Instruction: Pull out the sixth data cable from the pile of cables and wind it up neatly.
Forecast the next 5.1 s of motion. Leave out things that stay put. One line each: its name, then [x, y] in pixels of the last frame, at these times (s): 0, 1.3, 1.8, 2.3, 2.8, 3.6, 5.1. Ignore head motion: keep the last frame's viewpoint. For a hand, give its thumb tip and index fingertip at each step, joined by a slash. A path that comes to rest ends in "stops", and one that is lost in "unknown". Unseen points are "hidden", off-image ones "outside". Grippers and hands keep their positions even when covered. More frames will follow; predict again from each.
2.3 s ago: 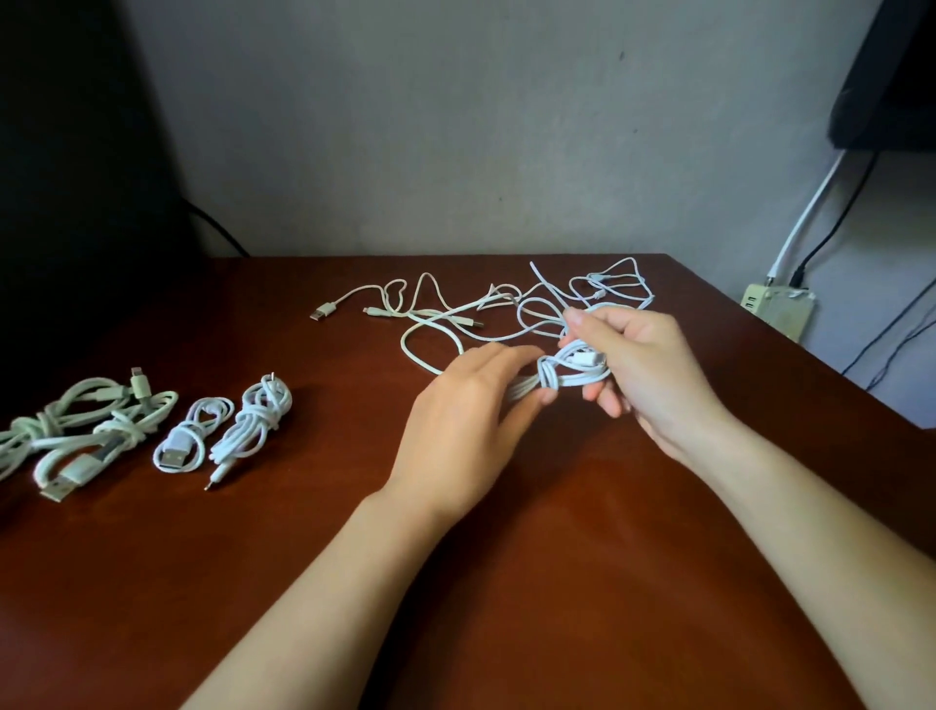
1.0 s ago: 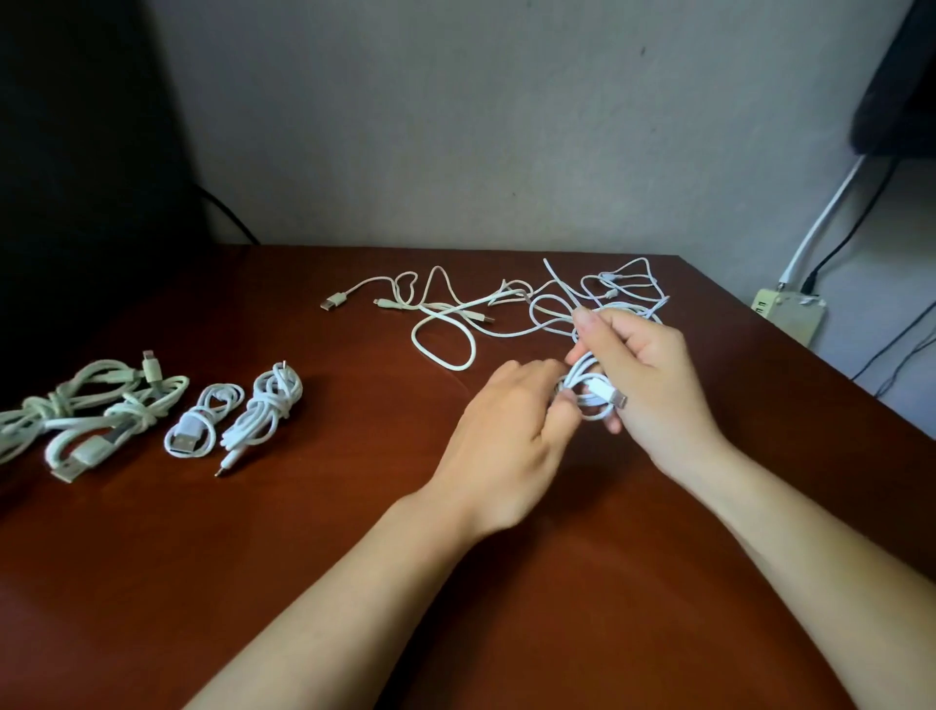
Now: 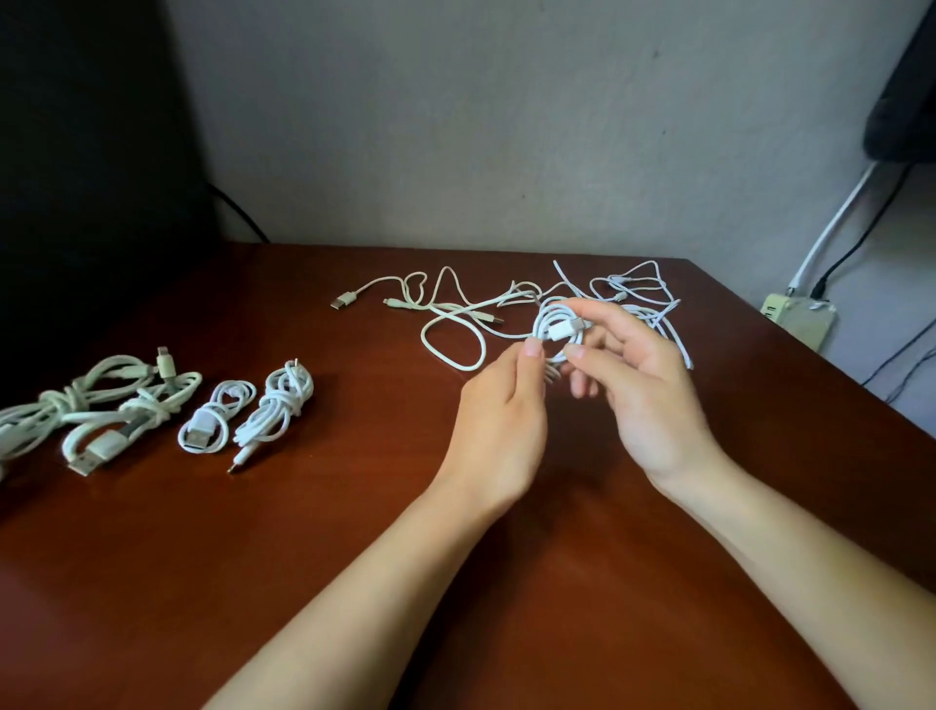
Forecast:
coiled white data cable: [556, 337] [570, 322] [559, 323] [566, 312] [563, 320] [558, 349] [553, 358]
left hand: [532, 331]/[564, 386] [559, 333]/[571, 343] [541, 338]/[558, 320] [541, 322]/[572, 300] [546, 320]/[587, 304] [550, 350]/[578, 353] [583, 371]/[562, 330]
right hand: [557, 346]/[553, 306] [580, 318]/[586, 291] [573, 323]/[574, 301] [589, 323]/[577, 292] [572, 317]/[567, 288] [578, 322]/[570, 334] [571, 330]/[576, 344]

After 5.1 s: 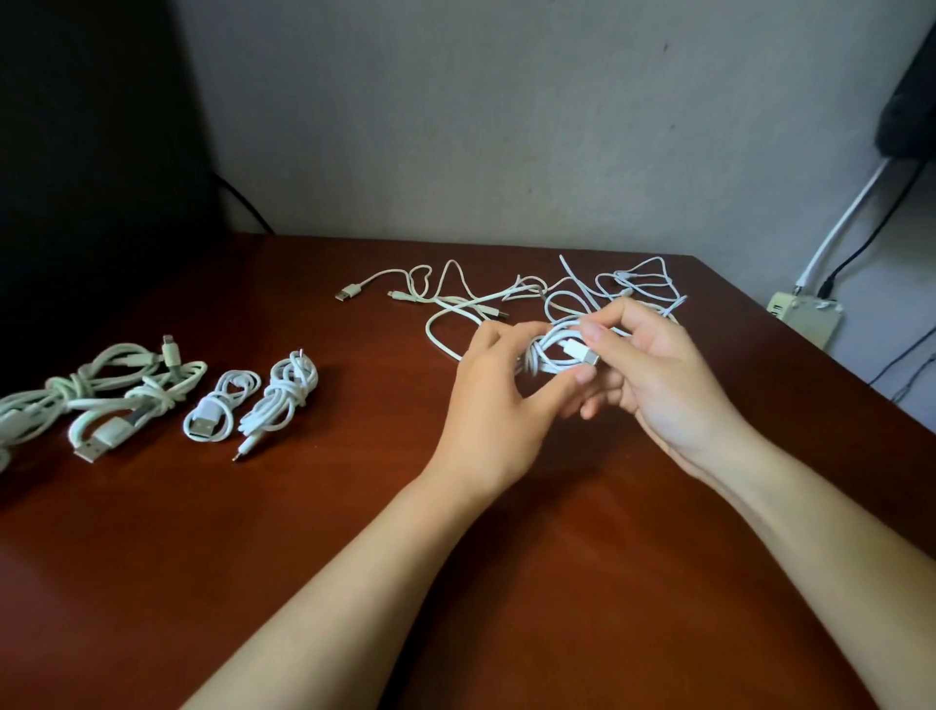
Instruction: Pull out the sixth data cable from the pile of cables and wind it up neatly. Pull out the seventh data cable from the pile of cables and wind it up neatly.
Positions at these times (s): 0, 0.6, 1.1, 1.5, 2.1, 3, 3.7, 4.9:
coiled white data cable: [559, 351] [548, 359] [563, 355] [557, 349] [558, 347] [96, 452] [27, 498] [29, 511]
left hand: [589, 365]/[567, 324] [575, 373]/[575, 348] [576, 372]/[579, 345] [577, 362]/[585, 335] [558, 373]/[551, 351] outside outside [510, 387]/[495, 346]
right hand: [577, 323]/[582, 337] [564, 334]/[569, 341] [575, 326]/[578, 337] [562, 338]/[565, 328] [582, 319]/[578, 314] [44, 444]/[54, 403] [14, 497]/outside [528, 416]/[513, 368]

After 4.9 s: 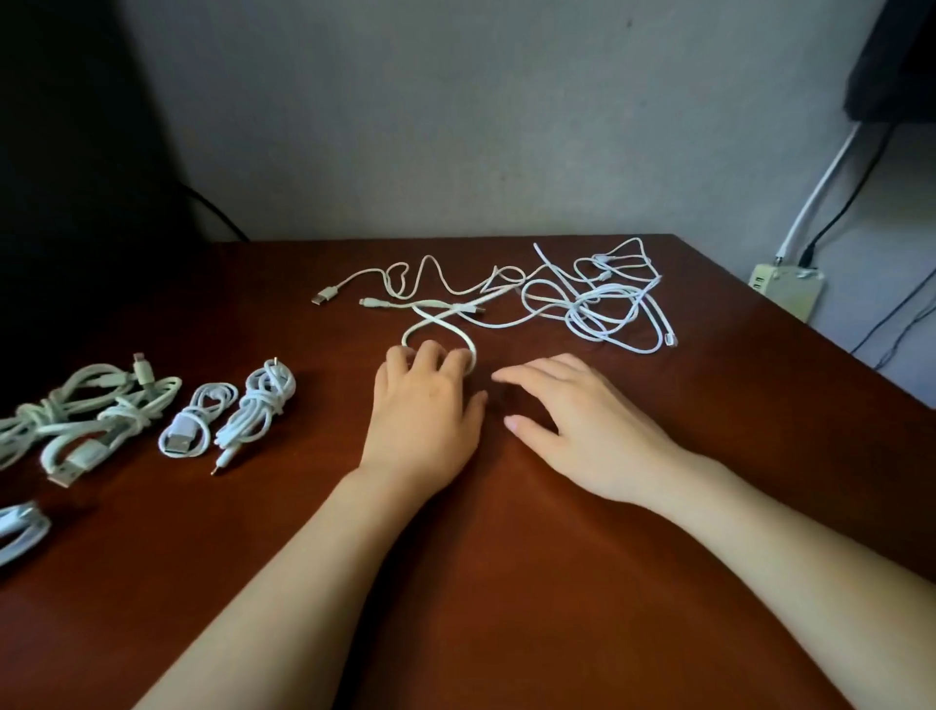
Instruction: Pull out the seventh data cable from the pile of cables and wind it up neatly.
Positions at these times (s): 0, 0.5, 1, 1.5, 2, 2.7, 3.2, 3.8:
thick white USB cable: [442, 329] [521, 345] [530, 335] [547, 342] [546, 359] [478, 400] [390, 362] [468, 404]
tangle of thin white cables: [607, 297] [607, 297] [607, 297] [607, 297] [607, 297] [607, 297] [579, 304] [583, 311]
left hand: [486, 379]/[470, 339] [515, 376]/[540, 366] [516, 367]/[504, 338] [470, 360]/[474, 322] [494, 407]/[530, 316] [479, 306]/[486, 340] [366, 249]/[402, 301] [488, 320]/[473, 326]
right hand: [504, 408]/[488, 361] [563, 349]/[515, 338] [560, 320]/[530, 327] [624, 282]/[587, 280] [625, 287]/[585, 292] [515, 385]/[498, 334] [558, 345]/[558, 324] [557, 351]/[548, 330]

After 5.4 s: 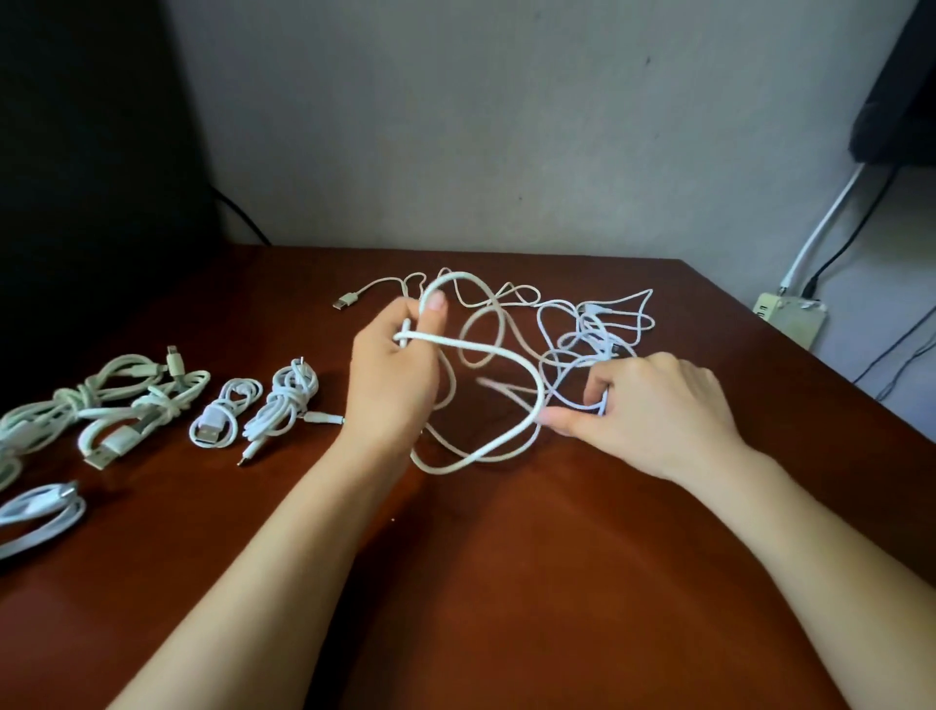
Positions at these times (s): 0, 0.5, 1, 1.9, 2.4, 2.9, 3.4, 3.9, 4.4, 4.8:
thick white USB cable: [475, 359] [459, 328] [447, 365] [444, 350] [445, 355] [458, 357] [491, 403] [551, 371] [516, 359] [496, 364]
tangle of thin white cables: [592, 344] [613, 339] [592, 332] [634, 303] stops
left hand: [436, 286]/[436, 341] [384, 239]/[429, 262] [391, 245]/[437, 285] [380, 292]/[402, 334] [389, 296]/[402, 337] [420, 304]/[448, 349] [486, 349]/[496, 375] [486, 391]/[495, 342] [445, 324]/[473, 334] [439, 317]/[476, 331]
right hand: [532, 407]/[584, 395] [592, 365]/[629, 366] [519, 471]/[483, 433] [571, 322]/[563, 318] [496, 390]/[483, 314] [487, 393]/[482, 314] [507, 384]/[504, 379] [595, 325]/[601, 343] [573, 341]/[594, 304] [577, 337]/[576, 311]

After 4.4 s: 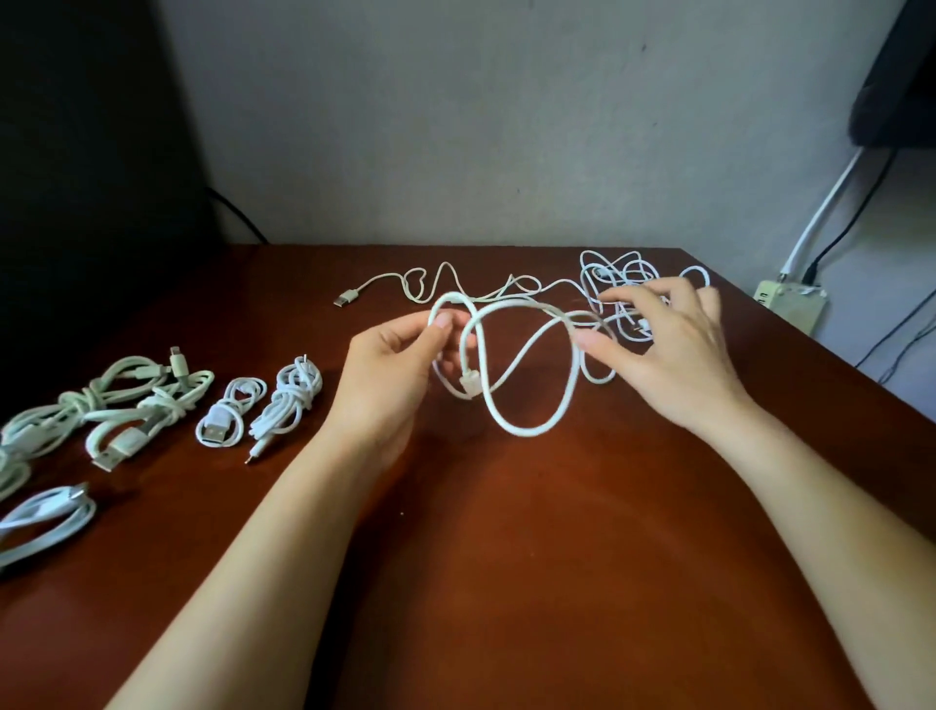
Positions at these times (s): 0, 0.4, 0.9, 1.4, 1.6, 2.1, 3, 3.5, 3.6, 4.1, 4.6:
thick white USB cable: [519, 351] [499, 357] [516, 381] [529, 381] [512, 389] [487, 359] [467, 347] [495, 374] [503, 369] [541, 370] [550, 365]
left hand: [448, 318]/[476, 327] [442, 311]/[479, 325] [480, 341]/[508, 320] [515, 302]/[531, 345] [497, 285]/[493, 351] [348, 239]/[376, 253] [381, 254]/[427, 273] [362, 274]/[391, 285] [356, 279]/[389, 296] [511, 367]/[487, 357] [500, 400]/[506, 379]
right hand: [575, 332]/[595, 294] [580, 327]/[578, 302] [546, 340]/[538, 366] [575, 306]/[563, 338] [515, 377]/[526, 346] [510, 397]/[510, 360] [444, 443]/[444, 338] [573, 329]/[547, 317] [603, 305]/[574, 292] [629, 279]/[589, 272] [683, 257]/[648, 240]

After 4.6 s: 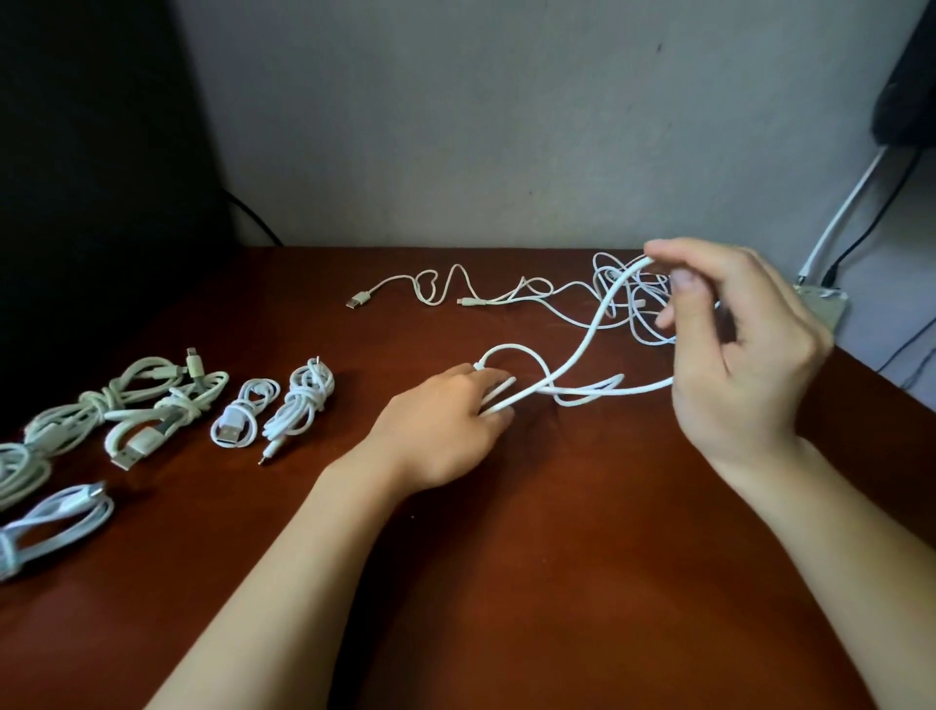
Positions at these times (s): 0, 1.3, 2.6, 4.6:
thick white USB cable: [563, 369] [446, 375] [423, 452] [534, 416]
left hand: [512, 403]/[517, 383] [470, 309]/[517, 349] [451, 313]/[498, 346] [512, 358]/[502, 318]
right hand: [701, 260]/[664, 243] [526, 406]/[522, 423] [476, 578]/[426, 487] [521, 365]/[511, 387]

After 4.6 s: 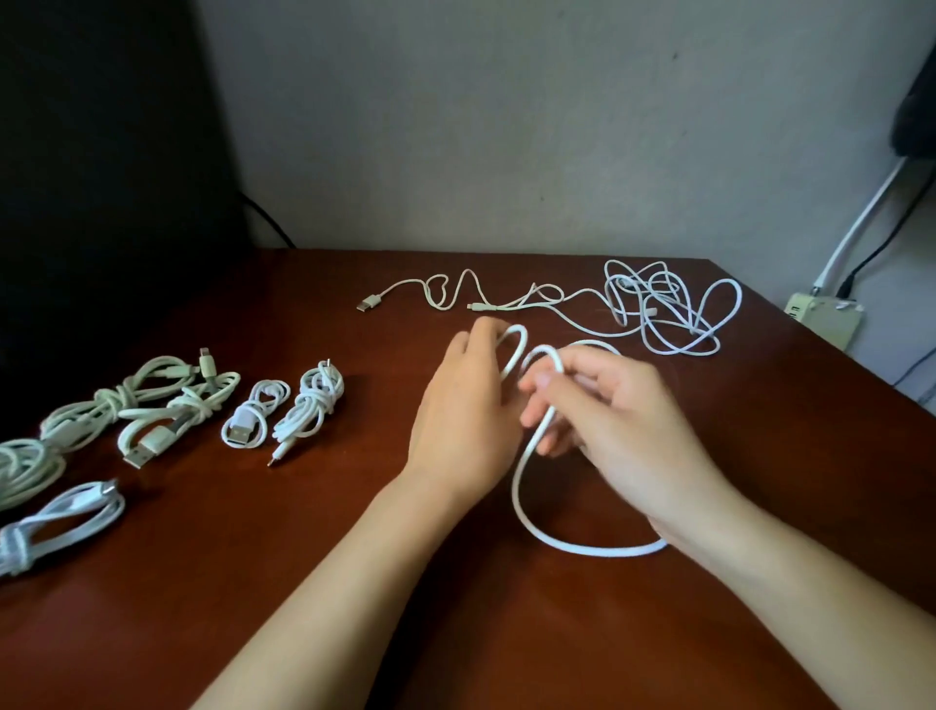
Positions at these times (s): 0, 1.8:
thick white USB cable: [544, 425] [571, 434]
left hand: [523, 366]/[514, 325] [576, 367]/[599, 376]
right hand: [532, 373]/[523, 396] [549, 364]/[572, 362]

